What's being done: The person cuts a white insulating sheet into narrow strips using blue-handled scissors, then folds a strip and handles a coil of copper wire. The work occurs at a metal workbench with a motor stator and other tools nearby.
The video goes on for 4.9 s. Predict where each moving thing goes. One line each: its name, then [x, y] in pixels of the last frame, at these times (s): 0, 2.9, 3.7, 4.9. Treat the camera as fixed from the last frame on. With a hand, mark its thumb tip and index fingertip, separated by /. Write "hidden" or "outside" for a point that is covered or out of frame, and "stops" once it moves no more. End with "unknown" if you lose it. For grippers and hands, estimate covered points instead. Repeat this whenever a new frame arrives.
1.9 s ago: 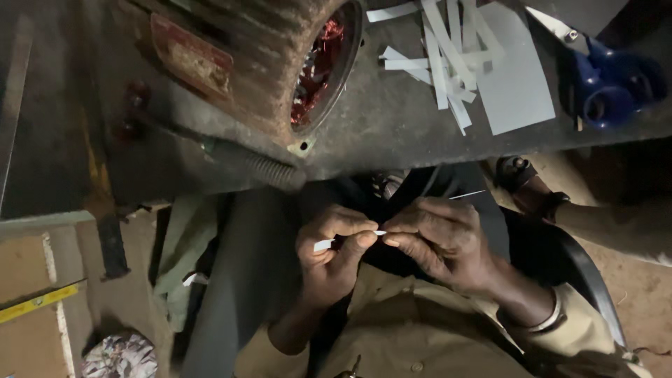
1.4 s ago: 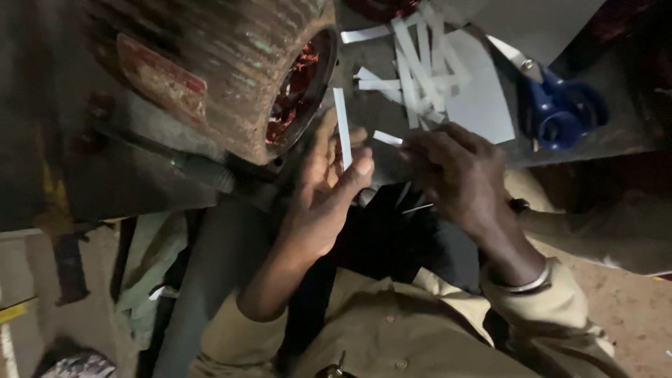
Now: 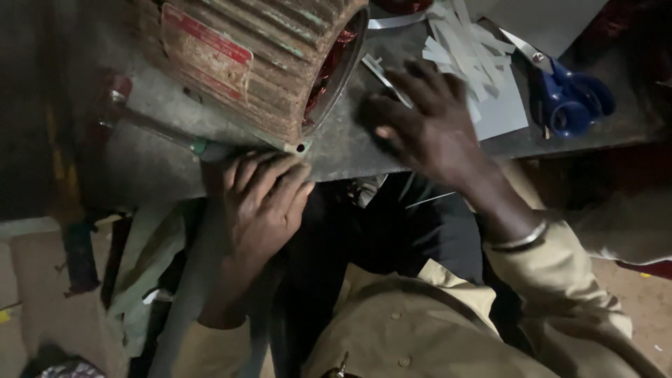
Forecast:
pile of white insulating strips: [462, 53] [494, 54] stops
thick copper wire coil bundle with white ties: hidden outside [395, 133] [385, 125]
left hand: [312, 181]/[307, 163] outside [379, 164]/[382, 149] [371, 169]/[356, 153]
right hand: [383, 131]/[374, 95] outside [406, 188]/[416, 170] [391, 179]/[406, 167]

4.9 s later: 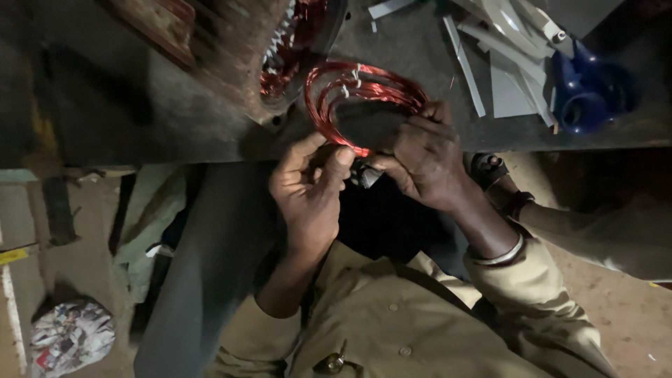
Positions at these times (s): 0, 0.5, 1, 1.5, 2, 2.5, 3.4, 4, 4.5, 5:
thick copper wire coil bundle with white ties: [365, 107] [366, 112] [360, 110] [358, 113] [358, 112] [365, 111] [377, 99] [357, 118] [360, 116] [368, 114]
left hand: [344, 155]/[332, 135] [322, 118]/[319, 118] [356, 180]/[352, 167] [376, 178]/[376, 136] [364, 175]/[356, 160] [306, 99]/[306, 94] [355, 178]/[345, 98] [343, 166]/[339, 161] [327, 147]/[304, 125] [356, 137]/[353, 132]
right hand: [367, 167]/[386, 155] [368, 167]/[390, 157] [376, 164]/[391, 156] [372, 171]/[395, 157] [370, 165]/[382, 157] [371, 165]/[387, 157] [412, 147]/[418, 149] [370, 171]/[395, 161] stops

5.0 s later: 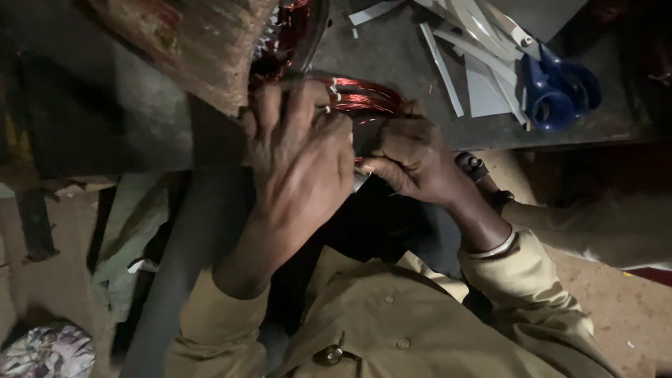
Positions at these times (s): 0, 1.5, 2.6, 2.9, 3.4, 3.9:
thick copper wire coil bundle with white ties: [355, 113] [357, 114] [351, 114] [354, 115] [348, 127] [344, 135]
left hand: [344, 136]/[341, 130] [362, 120]/[340, 125] [344, 230]/[338, 230] [117, 303]/[113, 265] [301, 143]/[324, 139] [298, 138]/[313, 148]
right hand: [360, 172]/[380, 163] [358, 177]/[377, 164] [371, 164]/[385, 162] [366, 163]/[395, 160] [358, 178]/[393, 169] [376, 196]/[376, 132]

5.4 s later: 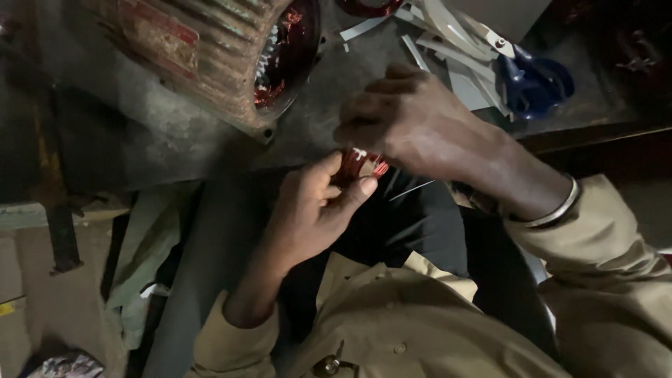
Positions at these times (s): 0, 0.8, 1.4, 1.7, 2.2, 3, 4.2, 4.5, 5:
thick copper wire coil bundle with white ties: [364, 160] [380, 122] [369, 93] [374, 103] stops
thin copper wire coil with one white tie: hidden hidden hidden [406, 45] [350, 171] [341, 191] [368, 209] [371, 197] [319, 179]
left hand: [369, 180]/[369, 169] [383, 147]/[399, 140] [406, 144]/[405, 138] [392, 173]/[400, 165] [289, 182]/[318, 192] [284, 194]/[305, 211] [375, 230]/[384, 219] [355, 232]/[358, 215] [253, 188]/[277, 199]
right hand: [357, 143]/[348, 136] [356, 86]/[324, 64] [384, 114]/[382, 100] [422, 84]/[422, 89] [363, 209]/[356, 199] [390, 203]/[389, 200] [379, 202]/[375, 178] [457, 252]/[440, 244] [554, 213]/[537, 214]

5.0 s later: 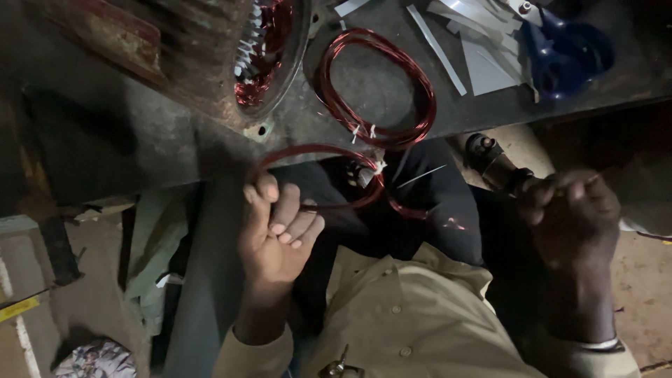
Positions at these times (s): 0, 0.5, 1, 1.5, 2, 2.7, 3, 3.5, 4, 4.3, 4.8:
thick copper wire coil bundle with white ties: [376, 88] [376, 88] [376, 88] [376, 88] [373, 65] [392, 49] stops
thin copper wire coil with one white tie: [318, 176] [367, 197] [385, 211] [377, 205] [339, 188] [383, 205] [387, 213] [391, 206] [404, 204] [390, 210] [400, 212]
left hand: [248, 190]/[274, 201] [304, 223]/[327, 216] [324, 224]/[345, 215] [332, 213]/[340, 209] [280, 201]/[302, 197] [339, 223]/[357, 209] [342, 225]/[362, 217] [350, 216]/[359, 202] [377, 235]/[383, 228] [337, 218]/[350, 217] [359, 237]/[371, 233]

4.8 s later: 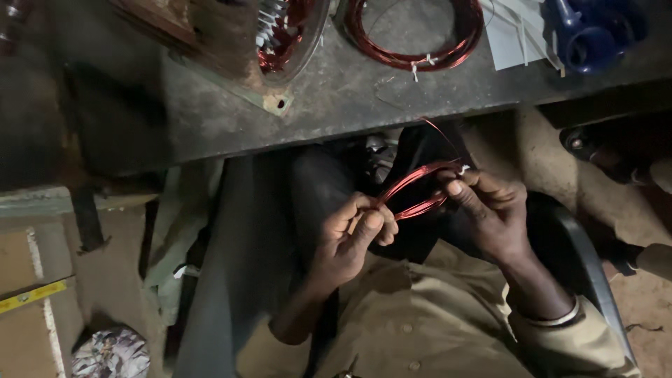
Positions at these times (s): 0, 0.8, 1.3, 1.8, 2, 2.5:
thin copper wire coil with one white tie: [418, 192] [424, 190] [426, 184] [414, 173] [428, 176] [409, 170]
left hand: [375, 213]/[387, 212] [338, 36]/outside [371, 69]/[313, 11] [369, 178]/[381, 185] [362, 181]/[374, 190] [350, 180]/[365, 172]
right hand: [454, 186]/[445, 176] [450, 180]/[439, 180] [460, 178]/[449, 178] [463, 178]/[449, 172] [486, 178]/[463, 182] [468, 192]/[492, 139]

